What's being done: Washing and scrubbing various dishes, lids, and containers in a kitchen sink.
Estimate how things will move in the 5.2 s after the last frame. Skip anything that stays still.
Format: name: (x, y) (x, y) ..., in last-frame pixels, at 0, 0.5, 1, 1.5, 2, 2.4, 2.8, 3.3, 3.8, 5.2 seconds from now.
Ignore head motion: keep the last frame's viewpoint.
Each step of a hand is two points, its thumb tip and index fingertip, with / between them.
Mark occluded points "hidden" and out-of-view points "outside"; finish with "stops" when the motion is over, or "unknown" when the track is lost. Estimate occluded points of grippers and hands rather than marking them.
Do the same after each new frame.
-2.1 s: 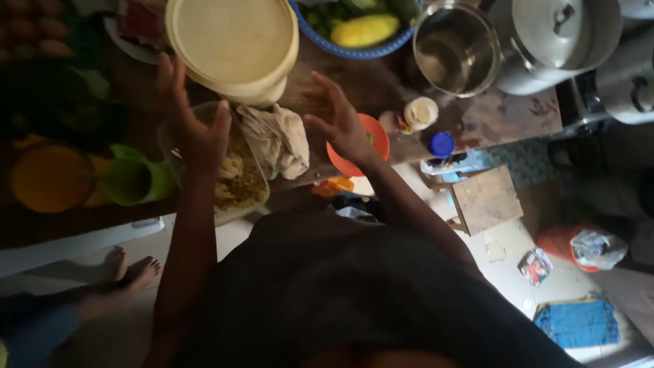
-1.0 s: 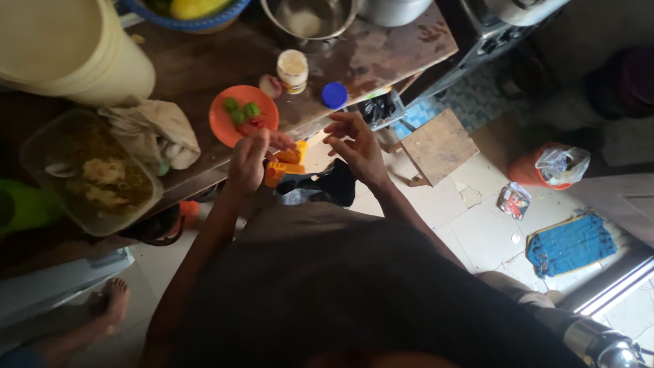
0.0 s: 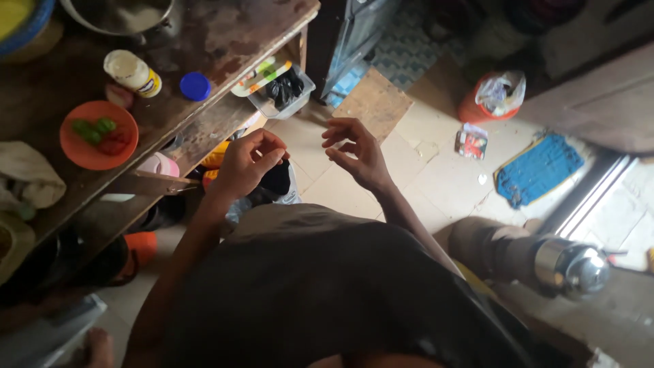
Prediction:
left hand: (280, 153)/(281, 148) (323, 150)/(323, 144) (369, 135)/(366, 145) (403, 132)/(392, 127) (420, 121)/(417, 116) (411, 94)/(412, 89) (404, 84)/(405, 79) (415, 80)/(415, 73) (442, 78)/(436, 71) outside
right hand: (328, 152)/(330, 123) (375, 161)/(383, 133) (424, 171)/(436, 145) (442, 163)/(457, 142) (454, 149)/(469, 129) (445, 128)/(461, 108) (435, 123)/(450, 107) (449, 121)/(460, 107) (477, 99)/(486, 82) outside

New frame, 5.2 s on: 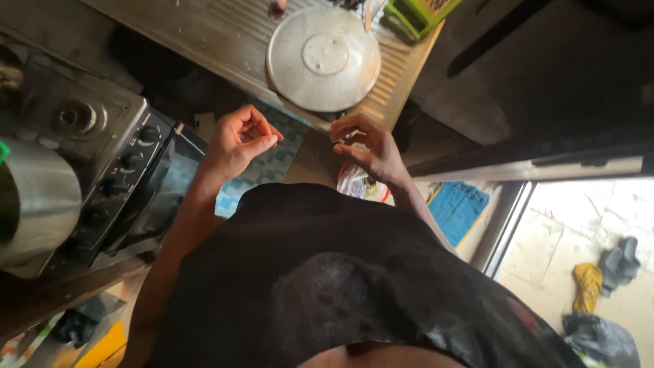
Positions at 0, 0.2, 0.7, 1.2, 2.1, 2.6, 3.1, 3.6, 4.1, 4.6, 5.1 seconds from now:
left hand: (274, 138)/(265, 134) (284, 141)/(276, 139) (290, 135)/(283, 132) (281, 118)/(275, 115) (260, 98)/(251, 96) (259, 91)/(250, 87) (255, 88)/(245, 85) (251, 89)/(240, 86) (266, 100)/(260, 99) (275, 122)/(276, 124) (273, 129)/(271, 130)
right hand: (337, 149)/(335, 127) (344, 151)/(341, 129) (356, 150)/(352, 130) (351, 133)/(347, 112) (347, 107)/(345, 85) (347, 113)/(343, 92) (346, 113)/(343, 92) (341, 111)/(336, 89) (334, 121)/(334, 77) (341, 135)/(343, 76) (347, 149)/(348, 86)

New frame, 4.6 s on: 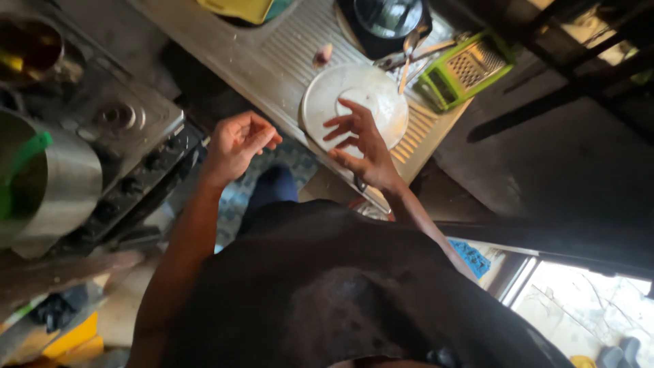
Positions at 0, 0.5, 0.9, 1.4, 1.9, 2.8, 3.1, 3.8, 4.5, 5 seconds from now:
round aluminium pot lid: (354, 107) (354, 107) (354, 107) (354, 107) (343, 107) (295, 56) outside outside stops
small peeled onion piece: (325, 52) (325, 52) (325, 52) (325, 52) (325, 52) (325, 52) (325, 52) (325, 52) (325, 52) (315, 41)
left hand: (270, 132)/(271, 134) (265, 137)/(264, 137) (250, 97)/(249, 100) (270, 68)/(270, 64) (294, 59)/(299, 55) outside outside outside (301, 18)/outside (324, 16)/(321, 3)
right hand: (329, 156)/(341, 101) (331, 169)/(344, 110) (320, 135)/(336, 82) (368, 88)/(393, 65) (365, 97)/(384, 90) (325, 28)/(333, 22) outside outside (335, 35)/(345, 24) (353, 44)/(360, 34)

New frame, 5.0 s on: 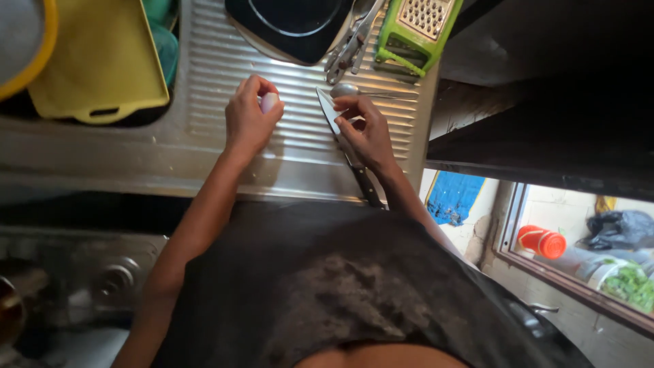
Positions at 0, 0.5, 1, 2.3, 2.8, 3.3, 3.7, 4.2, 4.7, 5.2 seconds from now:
small peeled onion piece: (269, 102) (248, 139) (223, 184) outside outside outside outside outside outside outside
left hand: (280, 102)/(269, 93) (263, 139)/(252, 131) (228, 195)/(208, 183) outside outside outside outside outside outside outside
right hand: (336, 122)/(337, 105) (322, 124)/(320, 105) (233, 192)/(211, 166) outside outside outside outside outside outside outside

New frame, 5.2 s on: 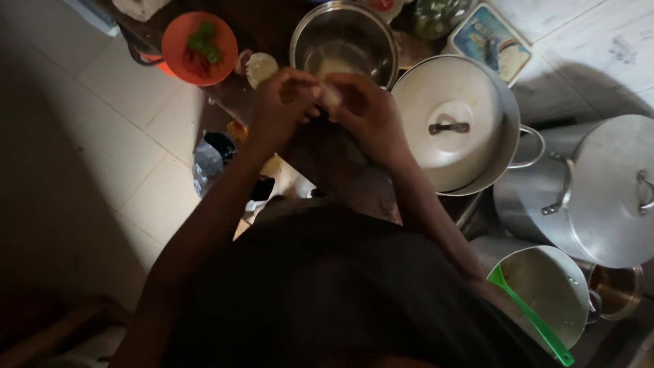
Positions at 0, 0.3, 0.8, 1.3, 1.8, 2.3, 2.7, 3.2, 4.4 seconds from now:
small peeled onion piece: (329, 95) (274, 66) (266, 83) (288, 104) (331, 143) hidden hidden hidden hidden
left hand: (316, 91)/(313, 82) (259, 62)/(254, 60) (258, 86)/(257, 72) (314, 63)/(316, 63) (485, 205)/(497, 198) outside outside outside outside
right hand: (336, 113)/(332, 78) (268, 70)/(273, 52) (268, 85)/(268, 77) (318, 70)/(324, 41) (493, 243)/(513, 215) outside outside outside outside

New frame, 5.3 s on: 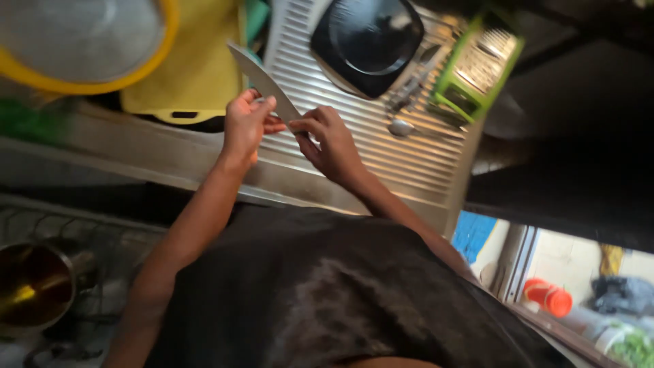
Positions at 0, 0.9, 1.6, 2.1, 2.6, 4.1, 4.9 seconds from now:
black-handled kitchen knife: (274, 94) (220, 70) (228, 35) (227, 35) (204, 17) (206, 36) (218, 21)
left hand: (274, 97)/(274, 99) (202, 5)/(214, 27) outside (217, 18)/(230, 34) (202, 34)/(196, 29) (203, 15)/(204, 16) (220, 27)/(223, 35)
right hand: (304, 135)/(297, 119) outside (242, 69)/(248, 33) (220, 24)/(214, 12) (202, 23)/(206, 25) outside (243, 68)/(247, 47)

